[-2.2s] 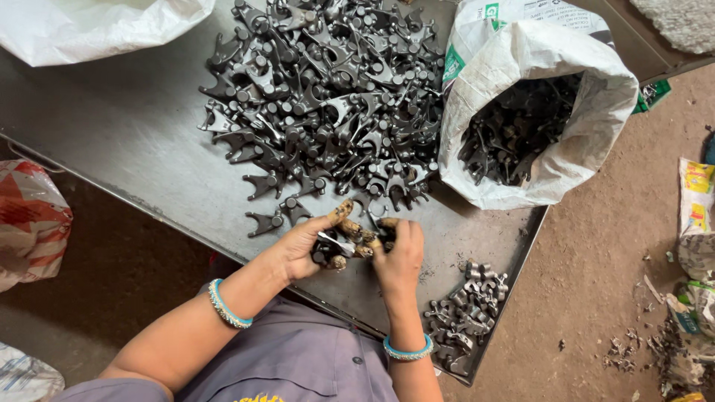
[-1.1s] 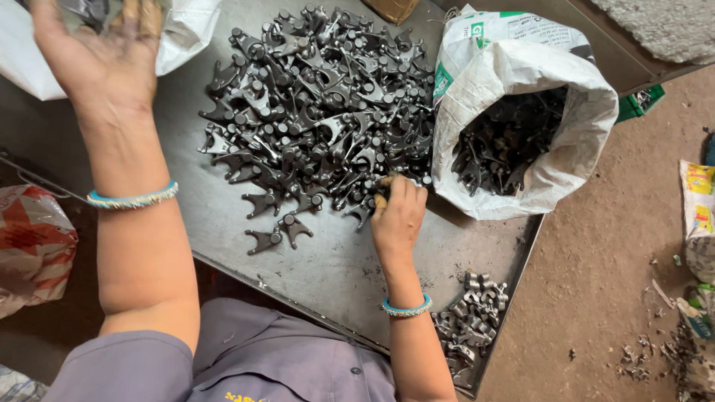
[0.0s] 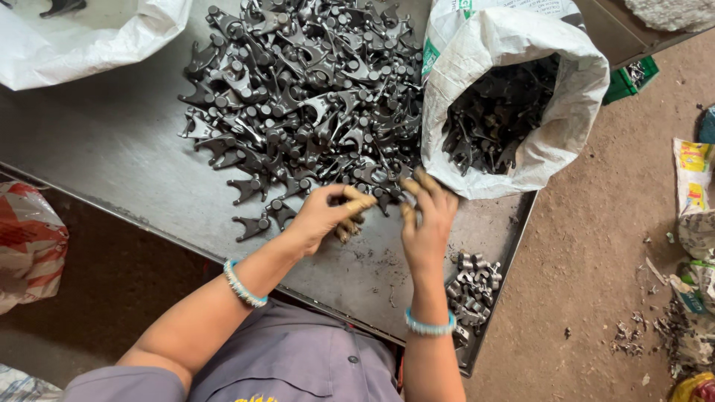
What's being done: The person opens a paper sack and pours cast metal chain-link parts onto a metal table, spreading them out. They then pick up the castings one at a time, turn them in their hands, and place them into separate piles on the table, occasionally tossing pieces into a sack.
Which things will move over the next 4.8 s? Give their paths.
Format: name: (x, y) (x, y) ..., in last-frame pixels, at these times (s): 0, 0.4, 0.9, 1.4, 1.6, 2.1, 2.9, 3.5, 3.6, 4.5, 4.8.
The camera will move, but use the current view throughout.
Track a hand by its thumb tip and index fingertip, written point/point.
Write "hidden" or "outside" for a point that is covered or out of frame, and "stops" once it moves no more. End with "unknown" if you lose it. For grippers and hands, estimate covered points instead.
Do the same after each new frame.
handful of forked metal castings: hidden hidden (348, 214) (336, 235) (330, 234) (353, 248) (337, 243) (336, 247) (342, 252) outside hidden
forked metal casting: hidden (406, 208) (436, 246) hidden hidden hidden hidden hidden hidden hidden hidden
forked metal casting: hidden hidden hidden (399, 245) (423, 249) hidden hidden hidden hidden hidden hidden
left hand: (369, 204)/(371, 200) (362, 218)/(359, 167) (374, 222)/(362, 199) (344, 200)/(367, 222) (335, 200)/(360, 223) (355, 212)/(382, 231) (337, 204)/(364, 219) (334, 212)/(363, 222) (344, 221)/(369, 227) outside (314, 188)/(320, 181)
right hand: (408, 210)/(408, 187) (400, 217)/(405, 201) (448, 247)/(454, 238) (390, 255)/(411, 241) (417, 254)/(428, 242) (402, 228)/(408, 211) (383, 250)/(404, 226) (433, 251)/(418, 242) (428, 249)/(408, 242) (361, 217)/(361, 197) (402, 242)/(410, 228)

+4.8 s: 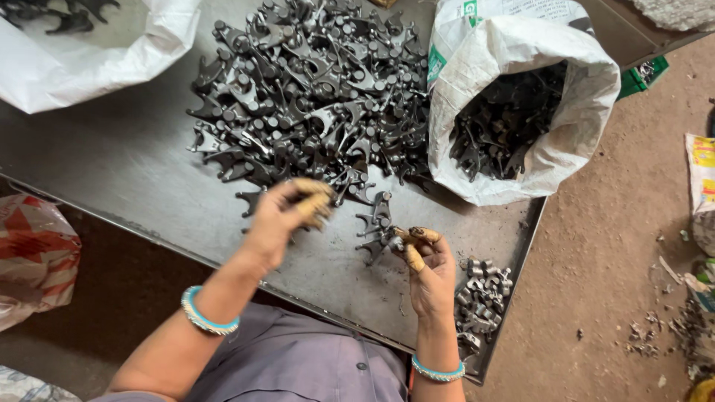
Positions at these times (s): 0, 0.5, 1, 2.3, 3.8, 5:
handful of forked metal castings: hidden (353, 242) (356, 248) (332, 238) hidden hidden
forked metal casting: (261, 237) (261, 237) (261, 237) (261, 237) (299, 231) hidden
forked metal casting: (291, 224) (291, 224) (291, 224) (291, 224) (313, 231) hidden
left hand: (323, 198)/(328, 190) (350, 217)/(363, 223) (384, 242)/(378, 226) (325, 206)/(346, 215) (308, 251)/(296, 199) (332, 223)/(324, 215)
right hand: (411, 250)/(418, 236) (391, 248)/(390, 229) (428, 263)/(432, 251) (380, 215)/(395, 199) (382, 251)/(388, 239) (411, 256)/(421, 242)

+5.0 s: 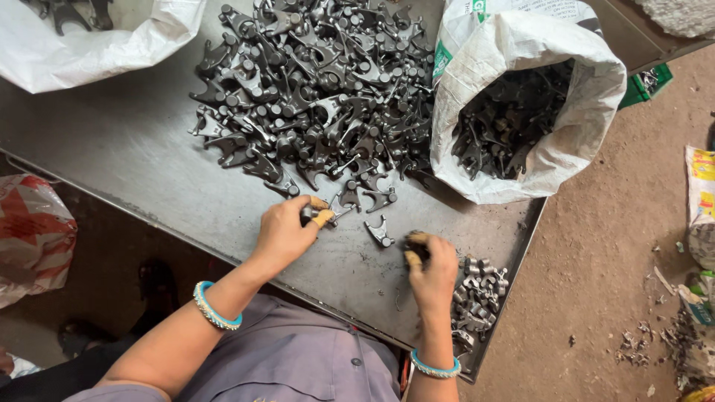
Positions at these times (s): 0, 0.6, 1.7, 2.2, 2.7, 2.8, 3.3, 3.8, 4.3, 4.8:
handful of forked metal castings: (311, 214) (329, 228) (349, 235) (340, 230) (342, 234) (345, 234) (361, 246) (311, 206) (344, 236) (292, 172)
forked metal casting: hidden hidden hidden (392, 192) (412, 230) (412, 227) (382, 230) hidden hidden hidden
forked metal casting: hidden hidden hidden hidden hidden hidden hidden (362, 223) (383, 235) hidden
left hand: (331, 215)/(323, 207) (333, 200)/(347, 208) (361, 214)/(373, 209) (340, 205)/(360, 207) (342, 207)/(364, 210) (345, 206)/(369, 210) (365, 221)/(377, 220) (307, 183)/(320, 177) (355, 223)/(365, 212) (284, 148)/(304, 144)
right hand: (408, 252)/(420, 238) (380, 249)/(389, 237) (433, 248)/(425, 247) (379, 194)/(397, 183) (406, 246)/(415, 221) (409, 236)/(416, 219) (384, 236)/(395, 222) (380, 237)/(364, 209) (396, 246)/(388, 233) (365, 204)/(382, 180)

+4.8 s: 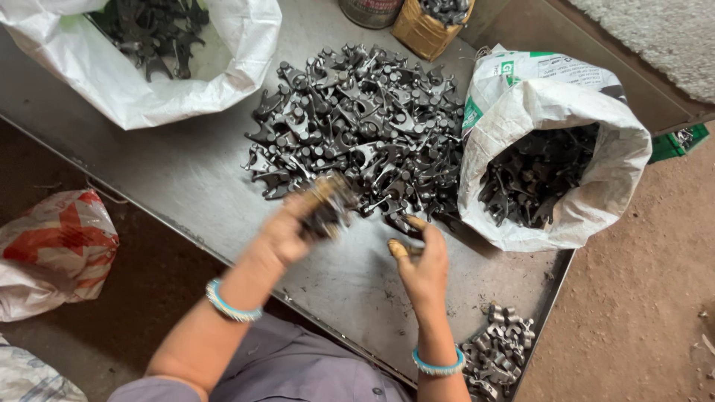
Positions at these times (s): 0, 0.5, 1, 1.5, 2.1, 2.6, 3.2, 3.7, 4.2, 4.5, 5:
handful of forked metal castings: hidden hidden hidden hidden (399, 292) (371, 282) (367, 282) (380, 277) (367, 277) (342, 259) (356, 278)
forked metal casting: hidden (389, 218) (422, 296) (425, 294) hidden hidden hidden hidden hidden hidden hidden
forked metal casting: hidden hidden hidden hidden (427, 320) (427, 320) (442, 314) hidden hidden hidden hidden
left hand: (322, 188)/(340, 185) (271, 138)/(257, 124) (315, 246)/(310, 197) (398, 276)/(400, 240) (381, 253)/(401, 269) (378, 251)/(396, 266) (371, 250)/(389, 269) (381, 245)/(398, 259) (369, 244)/(390, 256) (343, 230)/(365, 236) (358, 248)/(375, 256)
right hand: (392, 244)/(410, 222) (381, 224)/(400, 206) (411, 313)/(440, 298) (413, 293)/(433, 283) (439, 273)/(443, 261) (467, 282)/(471, 269) (431, 322)/(451, 308) (419, 268)/(431, 251) (408, 267)/(416, 255) (405, 300)/(418, 295) (406, 271)/(398, 252)

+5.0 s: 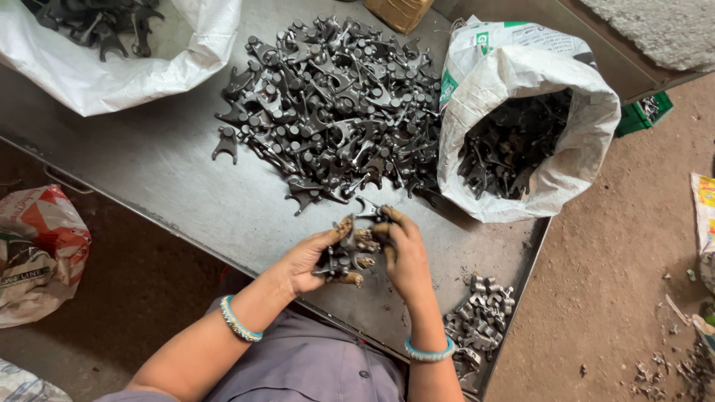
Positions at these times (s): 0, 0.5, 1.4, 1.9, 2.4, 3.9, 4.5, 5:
handful of forked metal castings: (340, 257) (329, 250) (338, 228) hidden hidden hidden hidden hidden
forked metal casting: hidden hidden (386, 215) (371, 209) (353, 226) hidden hidden hidden
left hand: (340, 227)/(357, 235) (327, 222)/(336, 228) (325, 197)/(346, 196) (170, 53)/(173, 35) (332, 214)/(345, 212) (361, 251)/(354, 197) (348, 249)/(344, 235) (365, 257)/(374, 277)
right hand: (389, 247)/(380, 229) (395, 275)/(399, 255) (374, 224)/(390, 199) (372, 216)/(380, 203) (365, 225)/(365, 214) (409, 259)/(425, 242) (367, 310)/(372, 289) (407, 302)/(416, 288)

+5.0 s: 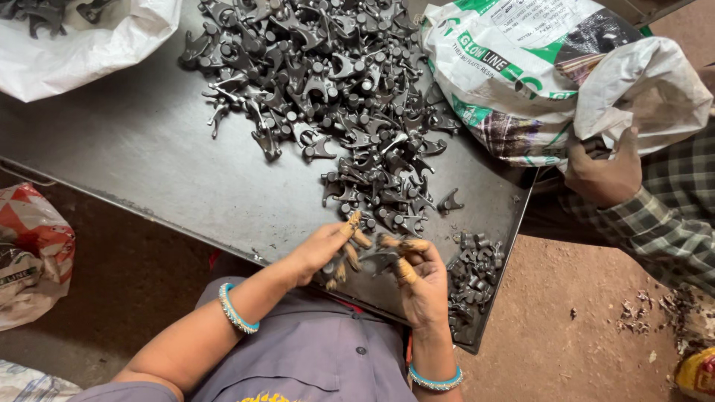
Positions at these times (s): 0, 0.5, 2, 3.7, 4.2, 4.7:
handful of forked metal castings: (335, 266) (334, 241) (333, 220) hidden hidden hidden
handful of forked metal castings: hidden hidden hidden hidden (359, 236) (345, 226)
left hand: (354, 224)/(365, 243) (342, 204)/(362, 223) (334, 183)/(355, 198) unknown
right hand: (400, 264)/(407, 249) (403, 233)/(414, 215) (412, 209)/(416, 200) (408, 222)/(424, 210) (396, 226)/(397, 208) (400, 228)/(409, 224)

